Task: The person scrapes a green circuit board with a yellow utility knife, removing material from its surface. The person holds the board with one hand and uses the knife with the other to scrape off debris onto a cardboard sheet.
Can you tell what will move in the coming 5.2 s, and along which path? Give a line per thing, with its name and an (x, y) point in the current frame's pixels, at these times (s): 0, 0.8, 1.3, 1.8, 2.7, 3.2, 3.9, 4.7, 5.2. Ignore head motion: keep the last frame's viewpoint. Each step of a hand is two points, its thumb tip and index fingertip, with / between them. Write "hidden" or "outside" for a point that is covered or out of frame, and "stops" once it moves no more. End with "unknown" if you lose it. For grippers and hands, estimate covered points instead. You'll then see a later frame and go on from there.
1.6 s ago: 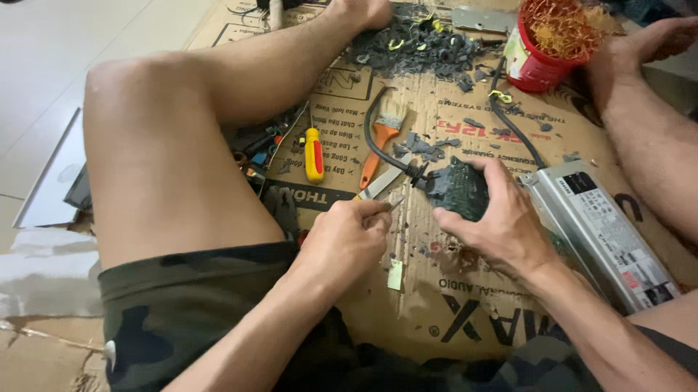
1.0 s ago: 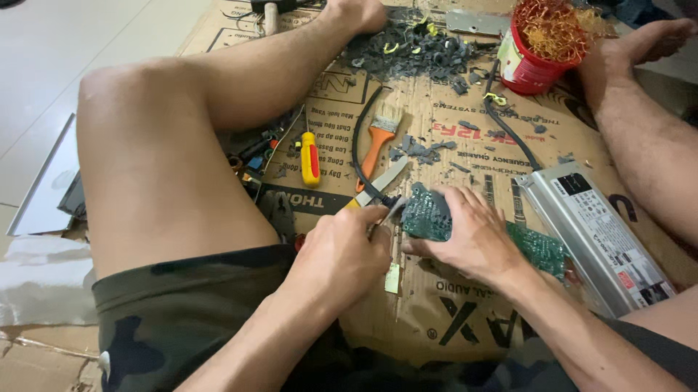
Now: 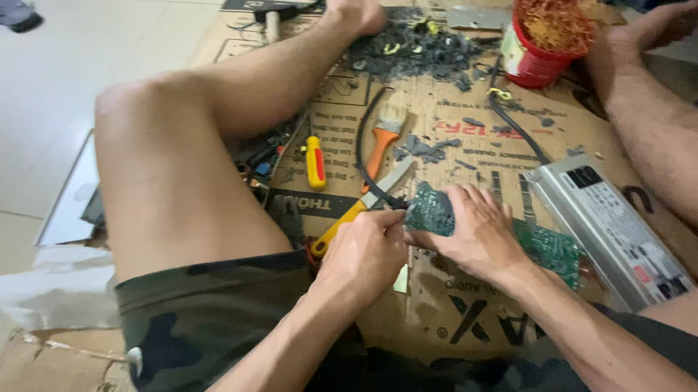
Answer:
thin metal scraping tool: (405, 218) (406, 216) (389, 209) (373, 203) hidden hidden hidden hidden hidden
left hand: (400, 229)/(415, 220) (392, 227)/(410, 222) (401, 222)/(413, 216) (368, 214)/(372, 207) (396, 229)/(412, 212) (419, 270)/(429, 251) (419, 260)/(426, 231) (419, 257)/(435, 223) (426, 256)/(439, 226)
right hand: (408, 233)/(441, 192) (405, 230)/(442, 190) (402, 231)/(445, 191) (403, 234)/(440, 193) (403, 236)/(440, 197) (434, 238)/(456, 205) (422, 241)/(457, 207) (425, 240)/(458, 200) (427, 236)/(458, 200)

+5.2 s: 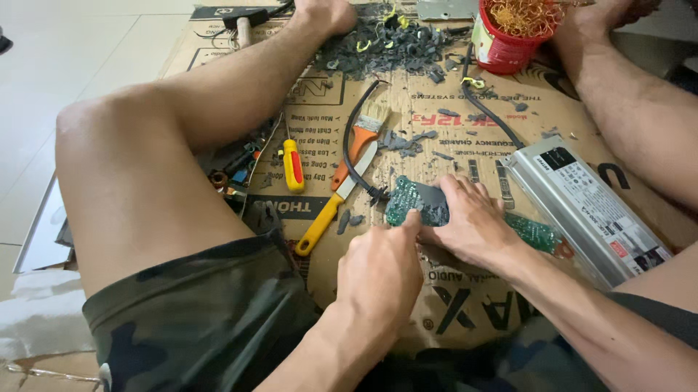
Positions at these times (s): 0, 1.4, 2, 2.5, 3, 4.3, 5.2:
left hand: (402, 249)/(415, 218) (420, 220)/(432, 203) (418, 204)/(425, 208) (419, 233)/(416, 216) (420, 209)/(421, 207) (391, 215)/(407, 211) (398, 211)/(402, 214)
right hand: (405, 229)/(435, 191) (434, 191)/(430, 183) (422, 222)/(442, 195) (444, 202)/(442, 192) (432, 223)/(447, 194) (412, 201)/(430, 196) (402, 216)/(430, 191)

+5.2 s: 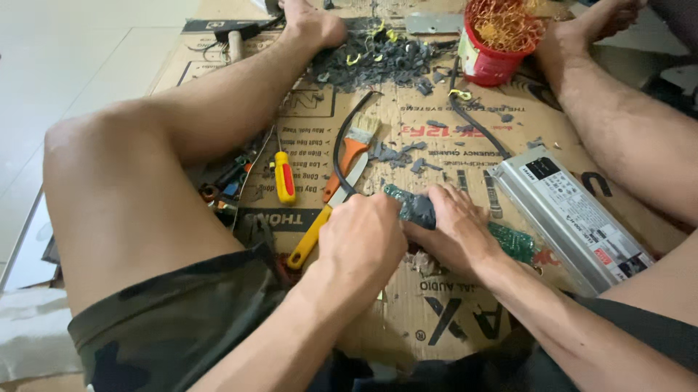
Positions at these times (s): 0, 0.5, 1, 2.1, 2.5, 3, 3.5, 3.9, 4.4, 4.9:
green circuit board with black cable: (423, 212) (418, 214) (423, 214) (417, 231) stops
left hand: (389, 224)/(393, 226) (385, 201)/(391, 210) (389, 216)/(400, 221) (385, 220)/(390, 207) (384, 220)/(390, 202) (380, 220)/(387, 200) (385, 222)/(388, 202) stops
right hand: (392, 228)/(420, 202) (393, 225)/(413, 205) (400, 232)/(419, 203) (401, 199)/(402, 200) (399, 191)/(401, 195) (399, 191)/(405, 205) (397, 196)/(406, 198) (399, 197)/(406, 198) (400, 193)/(403, 199) (398, 197)/(392, 190)

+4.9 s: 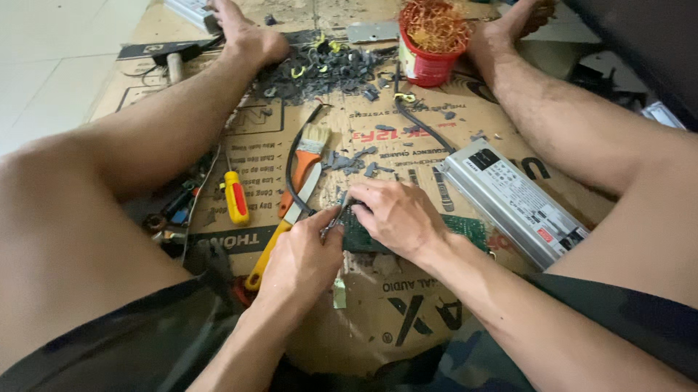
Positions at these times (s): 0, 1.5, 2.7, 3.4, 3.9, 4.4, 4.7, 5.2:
right hand: (350, 204)/(344, 197) (343, 202)/(345, 197) (355, 198)/(361, 208) (358, 203)/(362, 215) (353, 198)/(357, 203) (352, 196)/(360, 206) (357, 198)/(363, 205) (345, 198)/(359, 197)

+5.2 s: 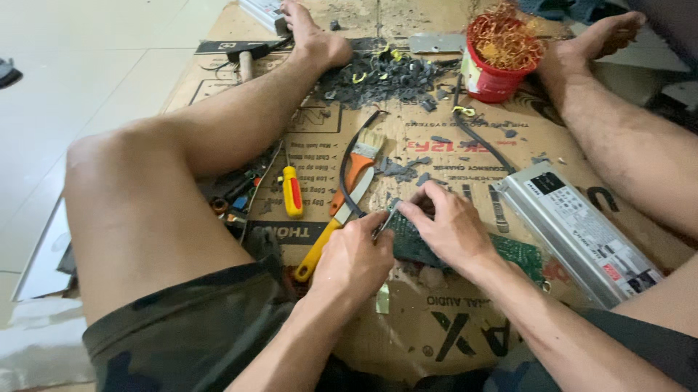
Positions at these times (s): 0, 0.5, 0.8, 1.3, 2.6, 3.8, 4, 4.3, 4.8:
green circuit board with black cable: (421, 244) (420, 244) (421, 245) (420, 245) (426, 237) (428, 231) (434, 230) (425, 233) (424, 233)
left hand: (388, 234)/(390, 216) (385, 239)/(385, 219) (389, 240)/(387, 220) (386, 239)/(385, 216) (388, 251)/(402, 243) (400, 229)/(403, 230) (412, 246)/(416, 242) (387, 271)/(393, 264) (381, 270)/(393, 253)
right hand: (401, 205)/(414, 206) (402, 207)/(408, 220) (405, 205)/(413, 213) (411, 208)/(415, 210) (402, 260)/(416, 218) (428, 236)/(422, 222) (435, 234)/(430, 225) (394, 255)/(428, 216) (393, 251)/(427, 222)

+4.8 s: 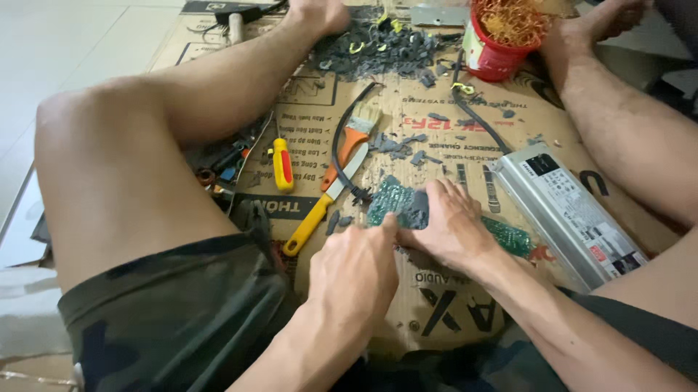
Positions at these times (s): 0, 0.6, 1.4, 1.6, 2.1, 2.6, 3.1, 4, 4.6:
green circuit board with black cable: (416, 210) (416, 209) (412, 214) (419, 212) (416, 214) (424, 209) (430, 213) (430, 208) (435, 209)
thin metal scraping tool: hidden hidden (367, 200) hidden hidden hidden hidden hidden (420, 204)
left hand: (370, 246)/(383, 229) (380, 246)/(388, 231) (363, 214)/(369, 193) (378, 242)/(390, 214) (379, 245)/(394, 230) (383, 243)/(394, 233) (395, 248)/(407, 226) (408, 236)/(415, 208) (420, 222)/(428, 218)
right hand: (384, 228)/(419, 199) (384, 227)/(421, 197) (408, 190)/(415, 199) (395, 198)/(414, 188) (416, 195)/(420, 195) (415, 210)/(420, 195) (397, 238)/(435, 200) (410, 230)/(441, 201) (410, 227)/(442, 202)

